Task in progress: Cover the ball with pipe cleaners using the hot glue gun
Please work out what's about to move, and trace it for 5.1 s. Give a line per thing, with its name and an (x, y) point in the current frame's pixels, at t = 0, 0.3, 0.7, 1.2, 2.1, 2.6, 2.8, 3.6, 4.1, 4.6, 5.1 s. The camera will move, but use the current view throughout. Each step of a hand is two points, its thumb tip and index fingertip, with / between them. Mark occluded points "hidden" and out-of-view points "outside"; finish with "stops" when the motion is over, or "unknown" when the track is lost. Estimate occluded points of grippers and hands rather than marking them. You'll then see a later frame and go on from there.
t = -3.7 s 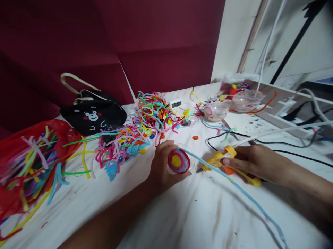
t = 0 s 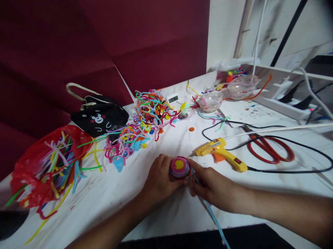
clear ball with coiled pipe cleaners: (180, 168) (180, 169) (179, 170) (179, 170) (177, 158) (183, 145) (185, 146) (183, 156) (185, 157) (187, 146) (185, 150)
light blue pipe cleaner: (209, 207) (208, 207) (208, 206) (208, 206) (208, 200) (210, 181) (216, 180) (215, 195) (207, 193) (201, 191) (196, 193)
left hand: (187, 183)/(178, 166) (181, 182)/(180, 167) (179, 186)/(175, 164) (185, 190)/(176, 164) (182, 170)/(171, 148) (183, 154)/(178, 138) (185, 159)/(180, 140) (187, 172)/(172, 149) (187, 172)/(178, 149) (195, 166)/(183, 132) (193, 159)/(182, 138)
right hand: (189, 185)/(177, 167) (193, 186)/(177, 165) (194, 186)/(176, 167) (191, 187)/(178, 165) (188, 174)/(176, 147) (198, 153)/(188, 134) (204, 149)/(196, 137) (199, 154)/(202, 152) (201, 159)/(198, 155) (194, 153)/(199, 153) (189, 159)/(196, 160)

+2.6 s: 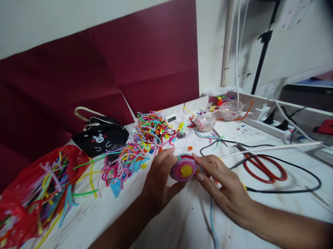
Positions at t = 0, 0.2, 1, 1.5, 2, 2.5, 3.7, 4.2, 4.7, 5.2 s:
clear ball with coiled pipe cleaners: (184, 166) (186, 168) (185, 177) (187, 179) (188, 167) (186, 170) (188, 174) stops
light blue pipe cleaner: (211, 204) (216, 202) (216, 217) (209, 216) (204, 215) (199, 218) (196, 216) (195, 215) (194, 217) (195, 220)
left hand: (184, 175)/(179, 159) (187, 180)/(181, 162) (189, 194)/(175, 171) (189, 195)/(180, 171) (196, 188)/(183, 154) (194, 181)/(182, 159) (195, 187)/(186, 162) (193, 186)/(188, 163) (193, 185)/(188, 164) (197, 190)/(188, 165)
right hand: (199, 174)/(188, 156) (203, 170)/(195, 159) (199, 176)/(202, 174) (201, 181)/(198, 176) (194, 175)/(199, 175) (190, 180)/(197, 181) (188, 179)/(194, 179) (189, 175)/(196, 181) (187, 183)/(194, 179) (185, 183)/(195, 182)

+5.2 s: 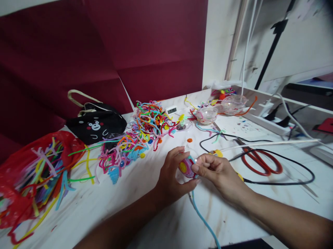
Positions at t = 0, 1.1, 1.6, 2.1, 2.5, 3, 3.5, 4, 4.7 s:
yellow hot glue gun: (219, 154) (215, 160) (226, 149) (231, 147) (235, 146) (235, 155) stops
light blue pipe cleaner: (196, 206) (195, 205) (190, 203) (190, 205) (188, 202) (187, 198) stops
left hand: (196, 179)/(189, 155) (192, 177)/(187, 156) (194, 180)/(188, 155) (194, 182)/(184, 151) (191, 176)/(182, 149) (191, 174)/(184, 148) stops
right hand: (187, 172)/(196, 171) (223, 170)/(227, 170) (235, 164)/(239, 166) unknown

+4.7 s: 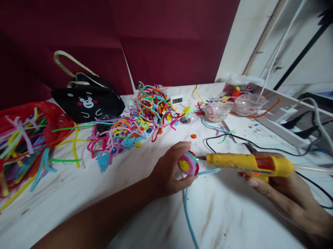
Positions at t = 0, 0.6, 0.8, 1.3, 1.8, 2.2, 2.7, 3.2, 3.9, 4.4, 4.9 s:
yellow hot glue gun: (252, 165) (253, 166) (254, 166) (255, 169) (256, 168) (257, 169) (258, 170) (259, 171) (257, 174) (258, 172) (266, 160)
left hand: (193, 176)/(193, 147) (194, 176)/(192, 146) (194, 175)/(194, 148) (191, 175)/(193, 147) (194, 177)/(196, 149) (192, 176)/(192, 146) (193, 178)/(194, 148) (194, 180)/(195, 148) (192, 177)/(188, 144) (194, 179)/(191, 145) (191, 175)/(187, 142)
right hand: (244, 180)/(244, 166) (246, 182)/(246, 166) (247, 184)/(245, 166) (246, 183)/(243, 173) (245, 183)/(240, 178) (248, 183)/(243, 176) (249, 187)/(245, 175) (250, 183)/(246, 175) (249, 186)/(246, 177) (248, 186)/(247, 176) (249, 174)/(250, 164)

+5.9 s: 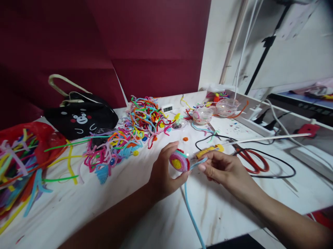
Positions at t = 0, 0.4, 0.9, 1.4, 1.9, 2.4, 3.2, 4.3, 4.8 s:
clear ball with coiled pipe cleaners: (181, 160) (182, 160) (182, 160) (185, 163) (186, 163) (186, 163) (185, 164) (179, 157) (175, 154)
light blue pipe cleaner: (187, 204) (190, 206) (238, 190) (199, 156) (193, 158) (192, 159) (193, 159) (189, 154) (185, 156)
left hand: (186, 170)/(179, 146) (190, 172)/(179, 147) (189, 171)/(179, 147) (190, 171)/(185, 152) (189, 169)/(185, 153) (189, 169)/(188, 156) (188, 171)/(191, 159) (181, 160)/(180, 148) (178, 157)/(175, 145)
right hand: (192, 172)/(201, 167) (197, 164)/(202, 165) (213, 153)/(206, 149) (198, 159)/(202, 159) (199, 160)/(199, 163) (199, 160)/(197, 164) (199, 163)/(192, 167) (197, 165)/(185, 157) (194, 165)/(182, 156)

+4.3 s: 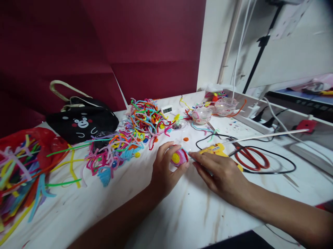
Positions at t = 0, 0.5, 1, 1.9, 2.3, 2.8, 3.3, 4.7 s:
clear ball with coiled pipe cleaners: (180, 157) (176, 155) (176, 154) (175, 155) (173, 153) (173, 154) (173, 154) (183, 162)
light blue pipe cleaner: (189, 154) (186, 156) (185, 156) (184, 155) (239, 209) (233, 207) (234, 208) (217, 198)
left hand: (182, 160)/(181, 148) (179, 157)/(176, 146) (178, 158)/(175, 146) (182, 156)/(173, 148) (180, 155)/(171, 147) (181, 155)/(170, 147) (180, 155)/(170, 148) (187, 171)/(183, 153)
right hand: (198, 164)/(185, 157) (195, 164)/(183, 156) (192, 165)/(180, 154) (196, 166)/(180, 149) (190, 166)/(179, 157) (189, 168)/(178, 163) (191, 170)/(179, 164) (186, 168)/(191, 167)

